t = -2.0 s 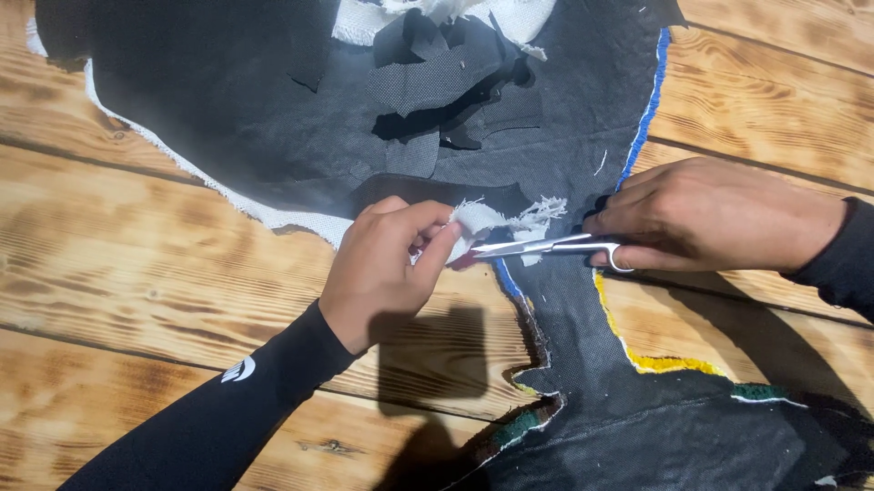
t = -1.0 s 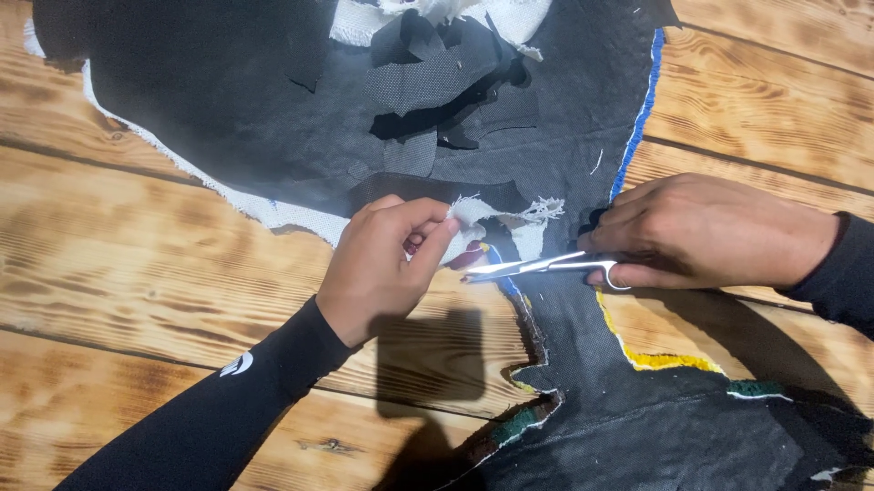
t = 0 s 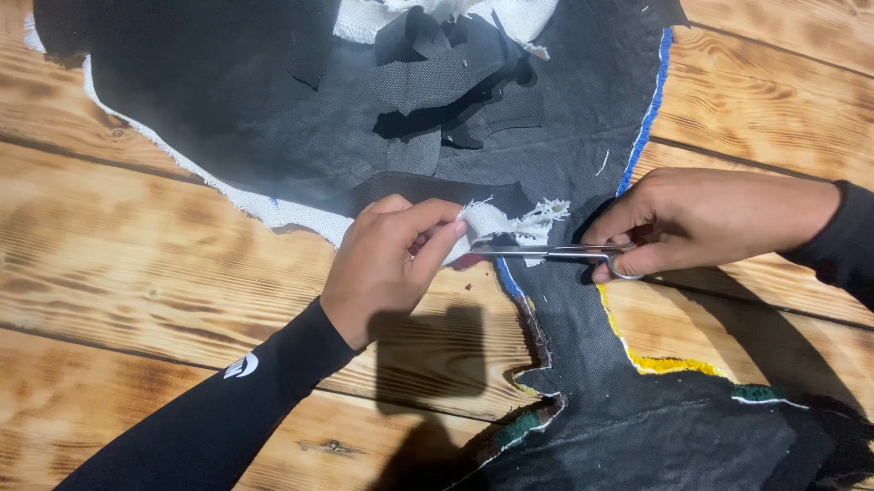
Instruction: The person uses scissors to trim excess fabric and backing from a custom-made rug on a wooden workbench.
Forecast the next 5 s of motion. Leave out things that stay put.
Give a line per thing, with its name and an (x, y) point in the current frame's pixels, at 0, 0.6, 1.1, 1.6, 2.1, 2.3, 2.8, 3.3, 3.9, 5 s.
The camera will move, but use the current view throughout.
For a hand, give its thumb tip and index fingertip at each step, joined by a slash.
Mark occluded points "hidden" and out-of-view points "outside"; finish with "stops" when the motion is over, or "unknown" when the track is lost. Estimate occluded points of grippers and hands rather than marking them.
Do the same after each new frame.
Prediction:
metal scissors: (553, 252) (552, 254) (553, 259) (554, 257) (553, 254) (554, 254) (553, 253) (553, 250) (554, 251) (593, 270)
white frayed fabric strip: (492, 222) (494, 225) (495, 222) (495, 223) (498, 226) (499, 226) (501, 226) (502, 226) (503, 226) (519, 258)
left hand: (462, 231)/(464, 220) (460, 235)/(461, 225) (460, 233)/(458, 222) (460, 235)/(462, 223) (463, 232)/(466, 219) (462, 230)/(465, 216) (466, 232)/(469, 216) (467, 230)/(469, 218) (468, 230)/(470, 214) (459, 247)/(458, 253)
right hand: (614, 282)/(589, 275) (612, 275)/(588, 269) (606, 290)/(588, 284) (614, 285)/(596, 286) (608, 275)/(585, 275) (615, 279)/(594, 280) (611, 280)/(585, 278) (611, 281)/(589, 277) (610, 278)/(586, 275) (634, 305)/(639, 297)

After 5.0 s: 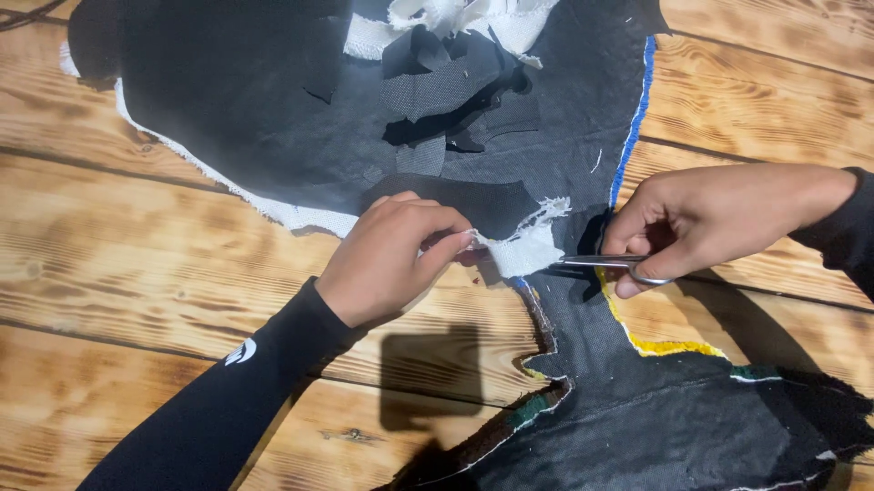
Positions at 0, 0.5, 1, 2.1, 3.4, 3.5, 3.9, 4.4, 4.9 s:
metal scissors: (590, 261) (568, 259) (554, 266) (542, 246) (536, 245) (531, 245) (518, 256) (536, 253) (551, 257)
white frayed fabric strip: (522, 248) (501, 228) (494, 232) (486, 220) (488, 220) (486, 220) (492, 219) stops
right hand: (630, 290)/(634, 284) (619, 306)/(640, 305) (606, 307)/(617, 309) (581, 276)/(619, 276) (568, 282)/(626, 278) (572, 279)/(626, 267) (569, 282)/(586, 261) (579, 295)/(630, 280) (599, 301)/(613, 276)

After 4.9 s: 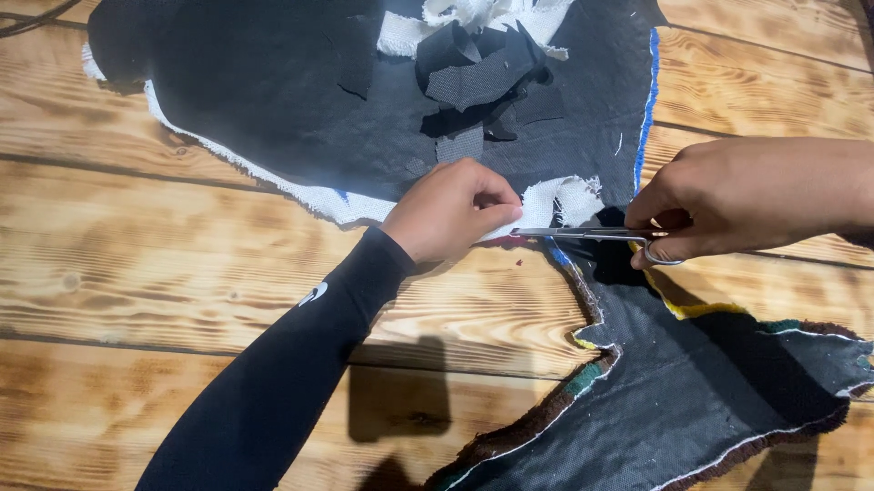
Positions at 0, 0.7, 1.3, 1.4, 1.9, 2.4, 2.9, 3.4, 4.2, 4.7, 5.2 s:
metal scissors: (595, 233) (587, 232) (581, 232) (581, 233) (581, 236) (579, 235) (578, 238) (576, 238) (574, 230) (573, 232) (568, 226)
right hand: (651, 266)/(654, 245) (644, 259)/(637, 253) (640, 253)/(616, 228) (630, 260)/(614, 234) (631, 265)/(611, 240) (632, 258)/(604, 241) (626, 268)/(606, 256) (620, 274)/(608, 253) (626, 252)/(602, 228) (611, 262)/(597, 231) (644, 240)/(601, 217)

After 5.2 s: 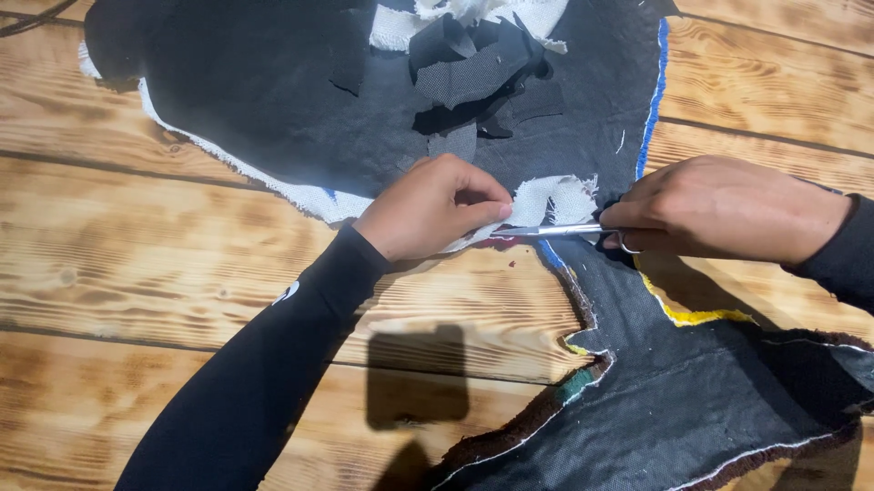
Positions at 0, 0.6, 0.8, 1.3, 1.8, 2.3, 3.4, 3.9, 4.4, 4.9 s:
metal scissors: (568, 230) (564, 236) (562, 237) (563, 241) (562, 243) (564, 243) (555, 228) (552, 229) stops
white frayed fabric strip: (542, 198) (536, 200) (535, 198) (532, 197) (532, 196) (532, 196) (528, 196) stops
left hand: (509, 211)/(510, 208) (479, 219)/(478, 220) (479, 220)/(475, 222) (469, 222)/(461, 226) (470, 225)/(460, 227) (471, 221)/(458, 223) (480, 210)/(470, 212) (479, 206)/(472, 208) (478, 203)/(470, 203) (478, 202)/(476, 201)
right hand: (647, 247)/(604, 222) (609, 270)/(599, 238) (606, 274)/(590, 241) (610, 283)/(602, 264) (616, 277)/(595, 271) (614, 284)/(601, 269) (609, 255)/(617, 235) (607, 268)/(637, 245) (611, 280)/(635, 251) (604, 283)/(619, 251)

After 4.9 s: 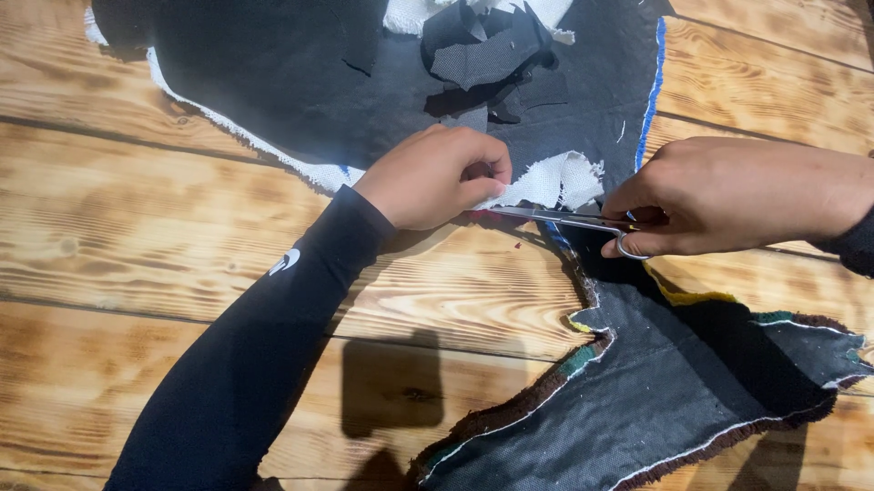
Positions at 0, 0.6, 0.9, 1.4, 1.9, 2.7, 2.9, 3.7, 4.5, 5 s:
left hand: (500, 185)/(496, 185) (502, 192)/(494, 191) (490, 199)/(479, 199) (487, 196)/(475, 194) (488, 192)/(475, 188) (487, 194)/(473, 190) stops
right hand: (619, 264)/(630, 235) (615, 266)/(610, 246) (607, 271)/(607, 245) (609, 265)/(605, 239) (610, 265)/(598, 233) (603, 262)/(589, 236) (599, 257)/(585, 236) (595, 266)/(593, 257) stops

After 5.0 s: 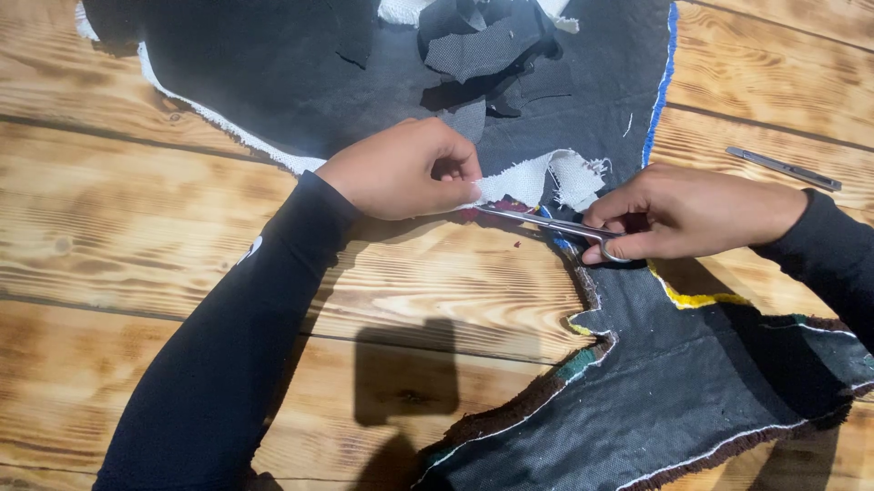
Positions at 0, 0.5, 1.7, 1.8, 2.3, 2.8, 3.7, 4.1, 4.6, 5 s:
left hand: (481, 197)/(466, 195) (481, 195)/(470, 191) (473, 185)/(460, 184) (474, 187)/(461, 186) (476, 181)/(465, 181) stops
right hand: (590, 267)/(588, 256) (602, 252)/(585, 244) (596, 269)/(598, 244) (598, 266)/(594, 237) (614, 253)/(613, 228) (604, 256)/(629, 235) (598, 252)/(628, 232) (602, 239)/(623, 225) (601, 254)/(628, 235) (598, 255)/(591, 228)

